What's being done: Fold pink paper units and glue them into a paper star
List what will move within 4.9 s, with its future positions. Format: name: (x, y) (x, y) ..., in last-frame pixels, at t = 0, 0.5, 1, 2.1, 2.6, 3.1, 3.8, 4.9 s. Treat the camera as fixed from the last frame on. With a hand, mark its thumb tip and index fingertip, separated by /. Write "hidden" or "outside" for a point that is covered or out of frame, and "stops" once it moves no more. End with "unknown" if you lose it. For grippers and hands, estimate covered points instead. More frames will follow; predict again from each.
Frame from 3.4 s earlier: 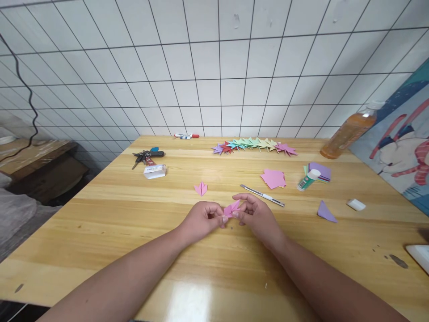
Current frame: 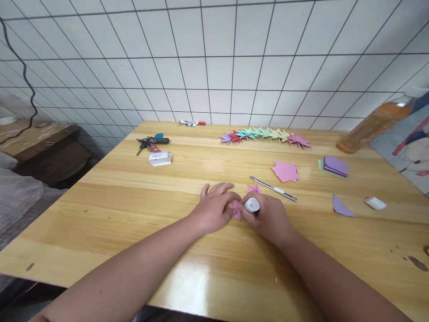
pink folded paper unit: (253, 190) (253, 190) (253, 190) (253, 190) (253, 190) (253, 190) (253, 190) (254, 202)
pink folded paper unit: (236, 209) (237, 209) (238, 210) (237, 206) (238, 209) (238, 207) (243, 204) (248, 204)
green and white glue stick: (251, 206) (252, 203) (259, 197) (253, 211) (312, 162) (319, 170) stops
left hand: (233, 209)/(240, 201) (233, 209)/(240, 202) (233, 210)/(239, 202) (233, 209)/(238, 201) (234, 205)/(234, 202) (235, 206)/(234, 198) (238, 231)/(245, 213) (240, 230)/(253, 213)
right hand: (239, 206)/(244, 208) (239, 202)/(245, 205) (250, 194)/(251, 195) (246, 208)/(247, 209) (312, 168)/(313, 162) (317, 171)/(326, 165) (262, 188)/(257, 183) (258, 203)/(259, 202)

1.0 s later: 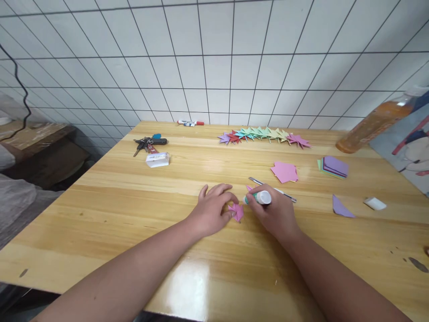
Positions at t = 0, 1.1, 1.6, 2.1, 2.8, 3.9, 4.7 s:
pink folded paper unit: (249, 189) (249, 189) (249, 189) (249, 189) (252, 191) (253, 204) (252, 205)
pink folded paper unit: (237, 212) (236, 208) (237, 210) (237, 208) (241, 206) (247, 206) (247, 207)
green and white glue stick: (258, 199) (252, 214) (311, 163) (319, 171) stops
left hand: (232, 212)/(238, 204) (232, 211)/(237, 203) (233, 207)/(233, 204) (234, 208)/(233, 200) (237, 233)/(244, 215) (239, 232)/(252, 215) (241, 233)/(253, 214)
right hand: (249, 196)/(250, 197) (245, 210)/(246, 212) (312, 169)/(312, 163) (317, 172)/(326, 165) (261, 189)/(256, 184) (257, 204)/(258, 203) (259, 206)/(250, 195)

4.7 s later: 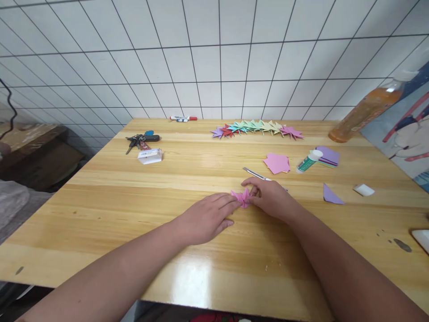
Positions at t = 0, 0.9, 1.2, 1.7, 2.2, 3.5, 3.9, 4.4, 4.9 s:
pink folded paper unit: (245, 197) (244, 196) (244, 197) (242, 200) (245, 198) (238, 192) (238, 193) (232, 194) (233, 197)
pink folded paper unit: (238, 199) (238, 199) (238, 198) (236, 197) (242, 200) (235, 194) (233, 196) (225, 195) (224, 197)
left hand: (233, 224)/(244, 205) (235, 224)/(245, 205) (235, 222)/(245, 206) (236, 221)/(246, 206) (235, 218)/(243, 204) (228, 208)/(240, 199) (227, 203)/(237, 195) (230, 206)/(221, 172) (226, 198)/(223, 176)
right hand: (251, 198)/(242, 187) (247, 196)/(244, 189) (245, 195)/(245, 189) (240, 192)/(248, 186) (248, 202)/(249, 188) (253, 194)/(240, 196) (248, 191)/(243, 181) (241, 197)/(240, 197) (240, 204)/(235, 195)

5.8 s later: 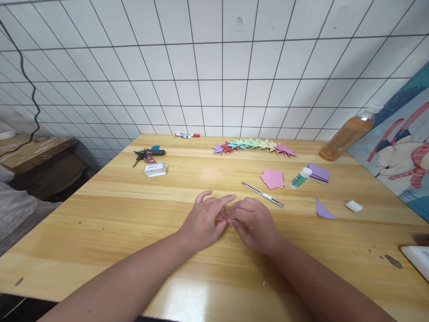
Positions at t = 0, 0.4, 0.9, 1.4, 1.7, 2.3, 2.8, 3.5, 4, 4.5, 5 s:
pink folded paper unit: (228, 220) (230, 215) (229, 210) (231, 209) (232, 208) (220, 191) (219, 190) (220, 196) (226, 202) stops
pink folded paper unit: (222, 219) (222, 214) (223, 208) (224, 209) (224, 207) (214, 188) (212, 188) (215, 195) (220, 200) stops
slim silver craft knife: (263, 194) (263, 194) (263, 194) (263, 194) (263, 194) (263, 194) (263, 194) (263, 194) (257, 196) (257, 201) (257, 201)
left hand: (224, 218)/(235, 199) (221, 213)/(230, 192) (229, 218)/(228, 189) (226, 213)/(223, 187) (227, 215)/(225, 188) (213, 194)/(201, 175) (201, 197)/(208, 177) (210, 197)/(214, 191) (215, 199)/(223, 194) (216, 202)/(224, 200) (216, 203)/(220, 204)
right hand: (232, 219)/(228, 221) (232, 218)/(226, 204) (234, 211)/(231, 212) (237, 212)/(233, 196) (236, 212)/(232, 197) (261, 189)/(260, 180) (273, 189)/(274, 178) (275, 186)/(272, 183) (259, 200)/(256, 196) (310, 178)/(326, 166) (286, 182)/(301, 173)

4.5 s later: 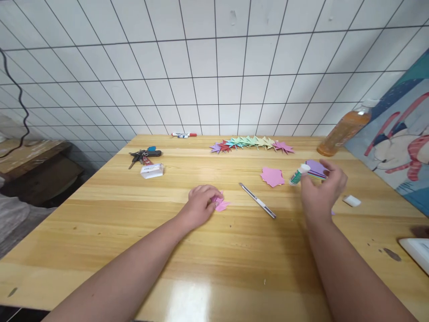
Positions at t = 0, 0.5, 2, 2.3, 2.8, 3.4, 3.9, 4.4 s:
pink folded paper unit: (223, 205) (222, 205) (221, 220) (222, 220) (223, 220) (228, 218) (230, 219) (234, 218)
pink folded paper unit: (219, 203) (218, 203) (219, 213) (219, 214) (219, 214) (227, 211) (230, 210) (233, 211)
green and white glue stick: (299, 174) (299, 174) (232, 208) (231, 207) (238, 204) (275, 177) (278, 178) (283, 173)
left hand: (214, 202)/(222, 199) (215, 203)/(218, 203) (220, 212)/(220, 214) (220, 212)/(220, 214) (220, 213)/(222, 210) (220, 212)/(227, 216) (214, 213)/(231, 215) (216, 204)/(226, 200)
right hand: (309, 175)/(324, 161) (285, 180)/(299, 170) (226, 208)/(231, 209) (227, 208)/(231, 208) (235, 202)/(238, 202) (279, 173)/(277, 174) (281, 174)/(278, 174) (287, 172)/(284, 170)

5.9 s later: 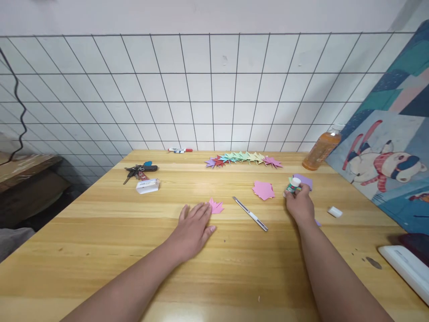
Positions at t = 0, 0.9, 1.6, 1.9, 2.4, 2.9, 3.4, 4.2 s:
pink square paper sheet: (263, 190) (263, 189) (242, 195) (213, 218) (217, 226) (224, 219) (226, 222) (228, 223)
left hand: (213, 226)/(214, 207) (210, 221)/(209, 208) (213, 214)/(226, 228) (215, 213)/(219, 217) (218, 221)/(219, 222) (223, 226)/(229, 224) (227, 230)/(227, 235) (223, 226)/(221, 241)
right hand: (287, 192)/(296, 185) (267, 197)/(264, 196) (255, 200)/(247, 195) (230, 228)/(214, 226) (231, 228)/(216, 231) (225, 225)/(221, 228) (227, 219)/(226, 225) (225, 222)/(226, 230)

